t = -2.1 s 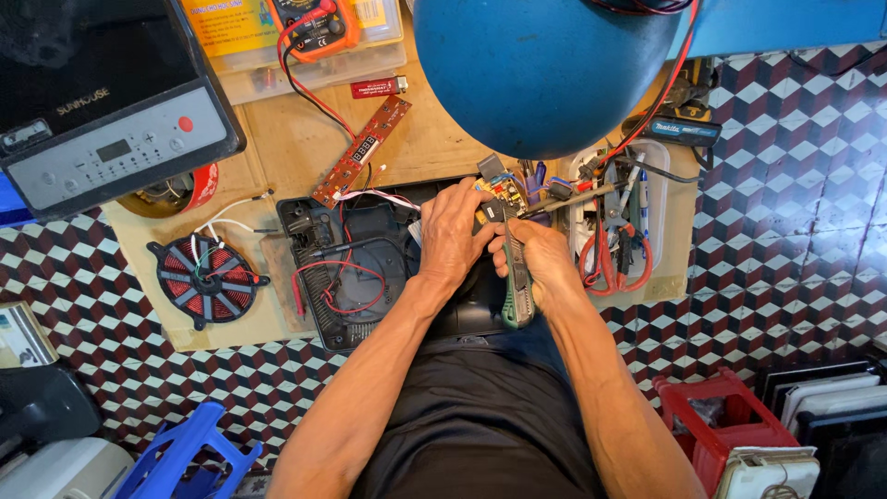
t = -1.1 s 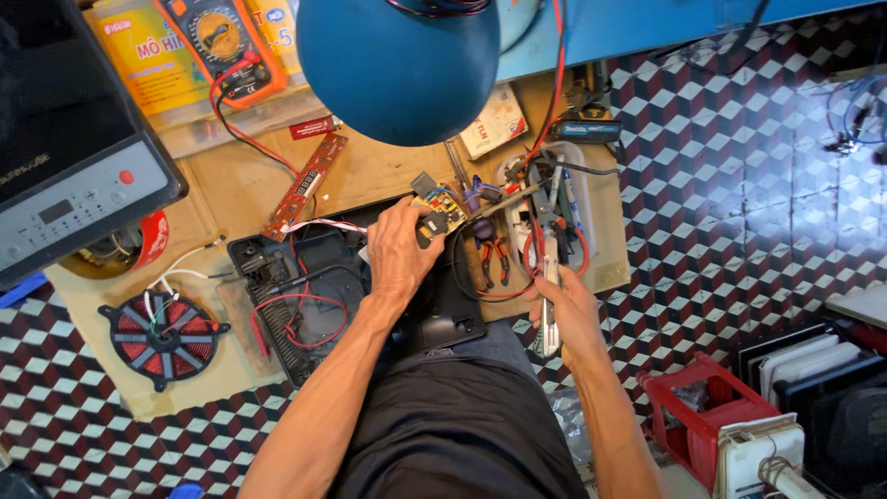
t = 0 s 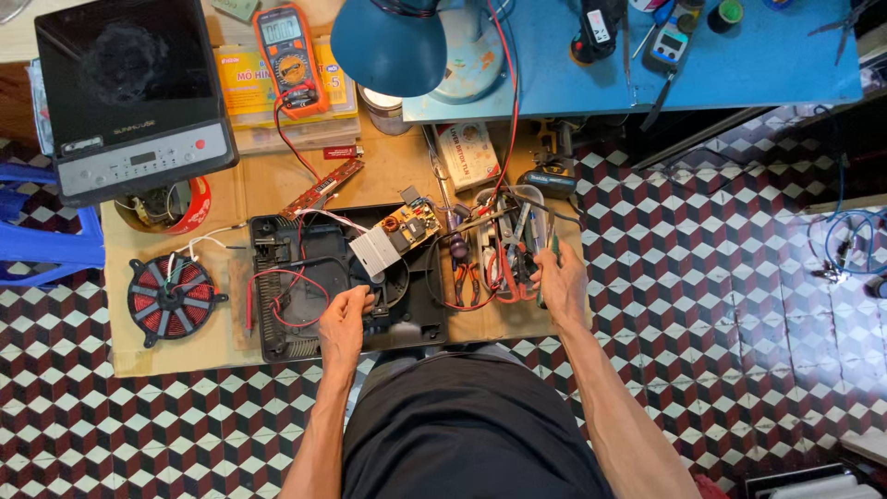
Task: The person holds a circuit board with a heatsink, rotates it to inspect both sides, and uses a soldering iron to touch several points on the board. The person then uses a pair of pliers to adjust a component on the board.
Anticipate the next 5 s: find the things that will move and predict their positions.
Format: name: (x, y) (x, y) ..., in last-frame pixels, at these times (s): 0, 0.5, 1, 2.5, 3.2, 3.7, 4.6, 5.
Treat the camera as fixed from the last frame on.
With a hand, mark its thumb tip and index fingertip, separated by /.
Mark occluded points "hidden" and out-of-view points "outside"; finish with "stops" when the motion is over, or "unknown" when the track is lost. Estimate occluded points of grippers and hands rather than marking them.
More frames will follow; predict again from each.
yellow circuit board with heatsink: (399, 233) (399, 233) (399, 233) (399, 233) (399, 233) (399, 233) (343, 198) (379, 200)
green utility knife: (553, 247) (529, 274) (531, 264) hidden hidden hidden hidden hidden
metal tweezers: hidden hidden hidden hidden (479, 247) (546, 228) (462, 249) (465, 230)
left hand: (358, 291)/(366, 291) (377, 303)/(378, 298) (358, 313)/(359, 304) (472, 249)/(477, 249) (459, 263)/(470, 261) (459, 263)/(455, 249) (404, 263)/(396, 221) (399, 261)/(378, 207)
right hand: (543, 254)/(545, 244) (533, 253)/(533, 242) (486, 163)/(485, 158) (478, 282)/(470, 265) (507, 241)/(500, 235) (565, 188)/(528, 219) (427, 246)/(431, 238) (438, 227)/(444, 219)

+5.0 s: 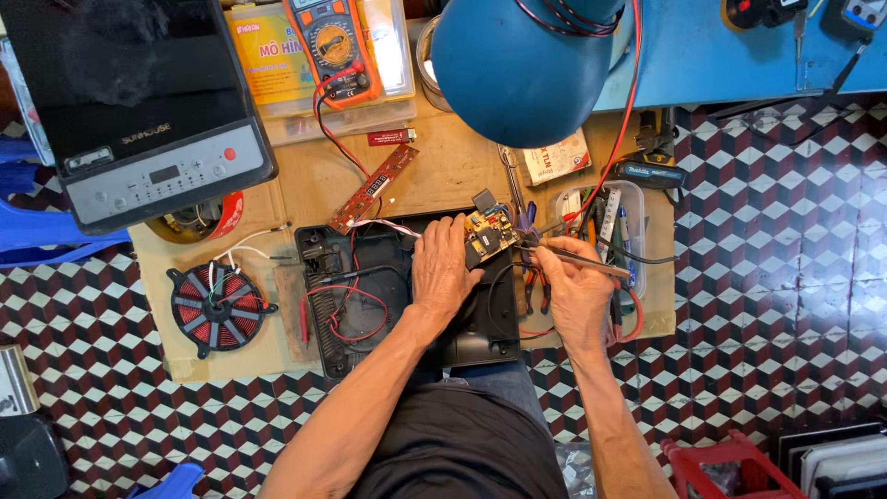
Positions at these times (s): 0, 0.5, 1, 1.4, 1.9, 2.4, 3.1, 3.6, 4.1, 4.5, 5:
yellow circuit board with heatsink: (485, 234) (492, 214) stops
metal tweezers: (577, 259) (559, 254) (544, 256) (534, 258) (514, 278) (516, 284) (514, 271) (510, 279) (512, 280) (497, 262) (497, 259)
right hand: (543, 253)/(548, 241) (525, 247)/(530, 234) (512, 247)/(514, 233) (509, 250)/(511, 236) (505, 273)/(498, 250) (500, 264)/(500, 248) (535, 287)/(520, 258) (514, 257)/(490, 265) (506, 253)/(486, 261) (494, 263)/(481, 269) (495, 264)/(490, 265)

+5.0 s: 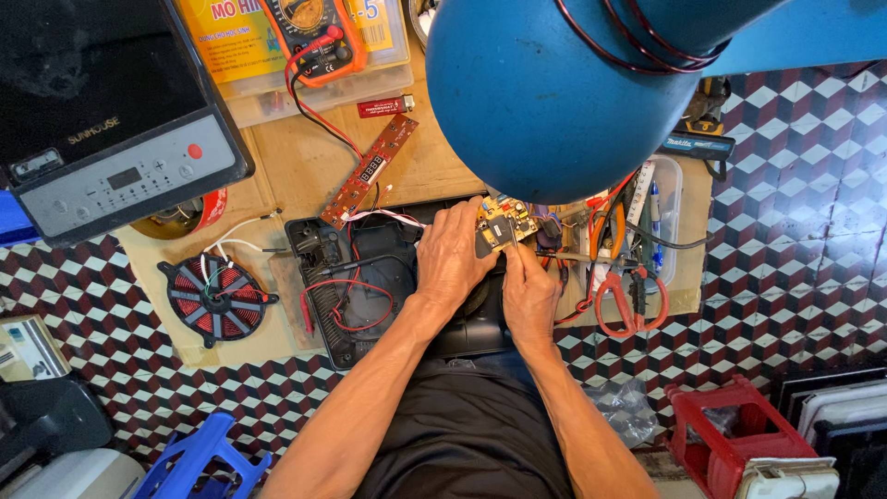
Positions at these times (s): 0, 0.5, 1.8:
metal tweezers: (514, 243) (490, 250) (513, 245)
right hand: (512, 249)/(506, 249) (496, 265)/(496, 252) (519, 257)/(504, 267)

